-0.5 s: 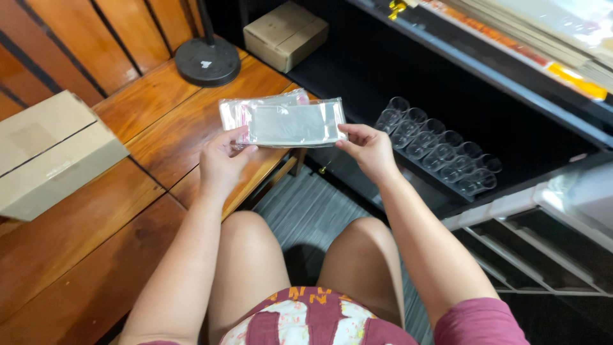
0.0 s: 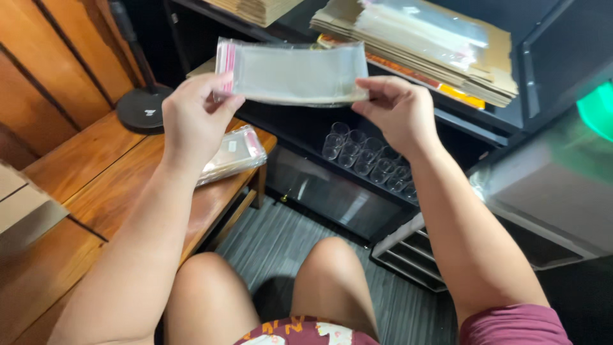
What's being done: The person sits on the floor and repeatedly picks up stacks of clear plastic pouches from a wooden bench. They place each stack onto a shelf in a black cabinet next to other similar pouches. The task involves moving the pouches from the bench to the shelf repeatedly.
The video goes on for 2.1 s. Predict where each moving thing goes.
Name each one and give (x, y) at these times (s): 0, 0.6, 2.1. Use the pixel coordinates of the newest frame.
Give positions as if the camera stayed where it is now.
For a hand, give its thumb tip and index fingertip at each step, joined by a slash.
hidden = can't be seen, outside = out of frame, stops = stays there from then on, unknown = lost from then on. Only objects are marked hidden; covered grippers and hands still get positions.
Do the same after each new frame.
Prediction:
stack of clear plastic pouches: (292, 74) outside (434, 20)
left hand: (240, 95)/(230, 77) outside (384, 10)/outside
right hand: (355, 106)/(362, 78) (472, 31)/(487, 11) (479, 43)/(487, 34)

